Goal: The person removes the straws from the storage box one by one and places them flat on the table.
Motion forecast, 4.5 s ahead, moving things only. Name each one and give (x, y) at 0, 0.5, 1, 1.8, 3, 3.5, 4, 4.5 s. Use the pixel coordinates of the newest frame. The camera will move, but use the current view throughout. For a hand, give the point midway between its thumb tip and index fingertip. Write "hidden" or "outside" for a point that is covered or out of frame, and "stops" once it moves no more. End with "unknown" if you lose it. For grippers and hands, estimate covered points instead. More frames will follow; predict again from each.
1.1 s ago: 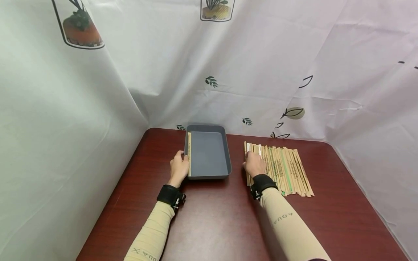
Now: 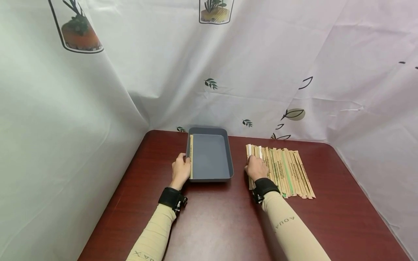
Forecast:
straw in tan paper wrapper: (191, 156) (191, 156) (191, 156) (195, 157) (200, 157) (218, 139) (245, 147) (247, 165)
right hand: (251, 167) (246, 149) (211, 143) (195, 154) (200, 160) (218, 141) (246, 149) (247, 164)

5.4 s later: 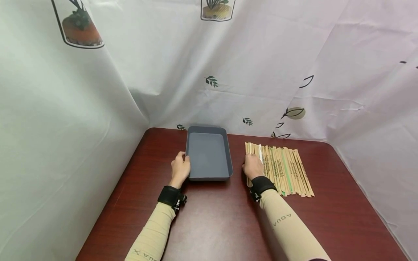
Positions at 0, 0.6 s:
gray rectangular storage tray: (208, 153) (200, 152)

